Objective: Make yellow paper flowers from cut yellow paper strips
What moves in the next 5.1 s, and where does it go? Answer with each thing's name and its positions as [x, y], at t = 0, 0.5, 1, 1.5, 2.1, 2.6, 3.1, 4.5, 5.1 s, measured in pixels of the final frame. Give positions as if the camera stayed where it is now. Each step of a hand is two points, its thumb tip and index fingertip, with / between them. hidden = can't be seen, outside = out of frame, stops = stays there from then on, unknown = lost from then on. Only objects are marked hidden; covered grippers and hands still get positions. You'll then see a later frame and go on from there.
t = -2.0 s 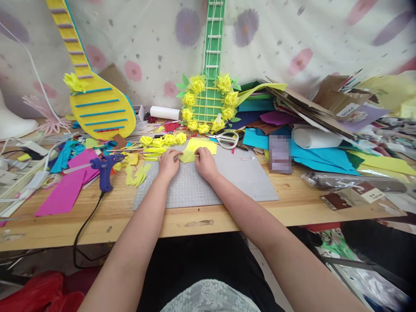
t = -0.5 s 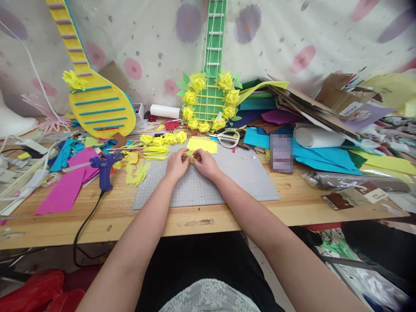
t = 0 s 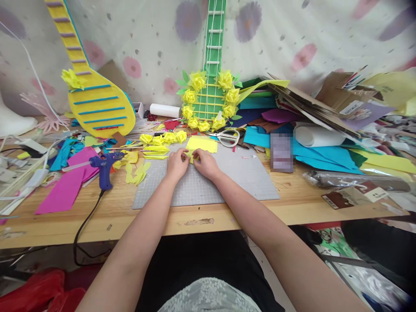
left hand: [189, 158]/[189, 152] [189, 158]/[189, 154] [190, 158]/[188, 160] [190, 162]/[189, 160] [190, 161]/[190, 161] [189, 159]/[189, 159] [184, 159]/[188, 158] [189, 161]/[191, 158] [186, 158]/[188, 155]

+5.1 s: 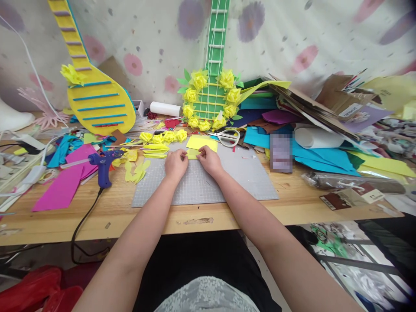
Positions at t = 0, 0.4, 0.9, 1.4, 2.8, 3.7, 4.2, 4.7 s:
yellow paper piece: [192, 154] [193, 154] [193, 154] [193, 154] [194, 157] [198, 146] [192, 154] [192, 154]
left hand: [186, 157]/[188, 154] [187, 157]/[188, 153] [187, 157]/[189, 157] [189, 157]/[190, 158] [194, 156]/[191, 155] [187, 152]/[188, 144] [185, 162]/[187, 151] [184, 158]/[186, 153]
right hand: [199, 156]/[198, 152] [199, 156]/[198, 152] [200, 156]/[198, 155] [198, 155]/[197, 155] [206, 155]/[204, 155] [211, 149]/[210, 142] [204, 156]/[199, 148] [201, 158]/[198, 152]

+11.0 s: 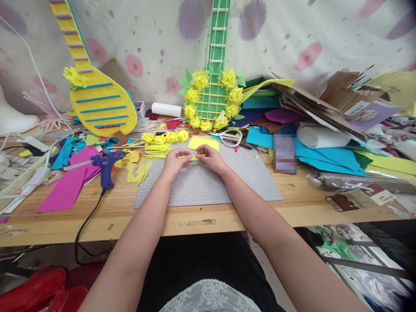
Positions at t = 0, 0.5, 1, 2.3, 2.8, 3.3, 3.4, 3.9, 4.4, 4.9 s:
yellow paper piece: [193, 157] [194, 155] [193, 155] [192, 153] [190, 154] [151, 150] [151, 150] [154, 148] hidden hidden
yellow paper piece: hidden hidden hidden hidden hidden [201, 144] [201, 144] [202, 143] [203, 145] [195, 157]
left hand: [194, 156]/[190, 154] [193, 154]/[189, 152] [192, 154]/[189, 151] [191, 153]/[186, 147] [189, 155]/[185, 150] [152, 150]/[146, 147] [151, 152]/[145, 149] [145, 150]/[141, 141] [175, 155]/[178, 146] [192, 164]/[194, 148]
right hand: [196, 155]/[196, 151] [196, 152]/[199, 151] [197, 154]/[199, 149] [198, 152]/[202, 150] [199, 149]/[203, 148] [213, 149]/[212, 144] [213, 151]/[210, 145] [213, 150]/[211, 144] [220, 145]/[215, 140] [207, 162]/[202, 159]

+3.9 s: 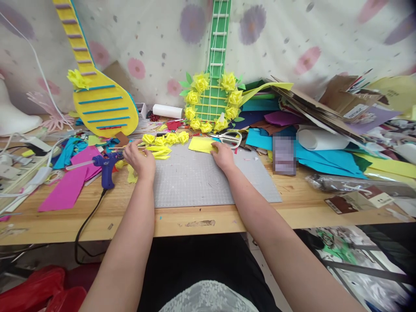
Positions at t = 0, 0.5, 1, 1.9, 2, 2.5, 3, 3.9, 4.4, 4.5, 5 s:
yellow paper piece: [202, 145] [203, 146] [195, 159] [195, 160] [195, 160] [195, 160] [195, 160] [196, 160] [193, 160] stops
left hand: [146, 151]/[142, 142] [175, 156]/[178, 147] [192, 165]/[194, 149] [186, 159]/[185, 153] [186, 159]/[184, 152] [185, 160]/[181, 151] [184, 160]/[185, 159] [194, 163]/[187, 159] [191, 162]/[187, 159] [184, 162]/[186, 159] [186, 163]/[188, 156]
right hand: [213, 151]/[211, 145] [220, 147]/[215, 141] [207, 163]/[202, 161] [207, 158]/[204, 152] [207, 158]/[205, 151] [206, 157]/[206, 152] [204, 158]/[205, 156] [207, 161]/[207, 157] [199, 160]/[195, 156] [200, 160]/[196, 157] [203, 161]/[198, 158]

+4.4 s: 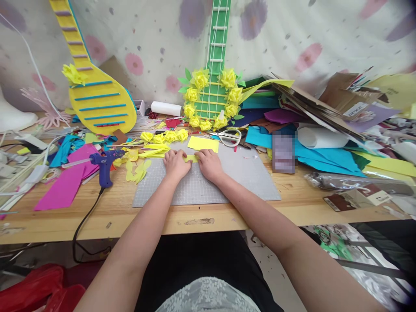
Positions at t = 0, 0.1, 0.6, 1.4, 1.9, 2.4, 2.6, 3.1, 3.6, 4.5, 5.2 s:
left hand: [189, 161]/[186, 157] [182, 160]/[185, 158] [185, 161]/[186, 154] [198, 162]/[203, 155] [191, 164]/[194, 153] [187, 159]/[191, 148] [190, 161]/[190, 153] [189, 162]/[188, 156] [189, 162]/[187, 155] [192, 159]/[191, 155] [192, 160]/[193, 159]

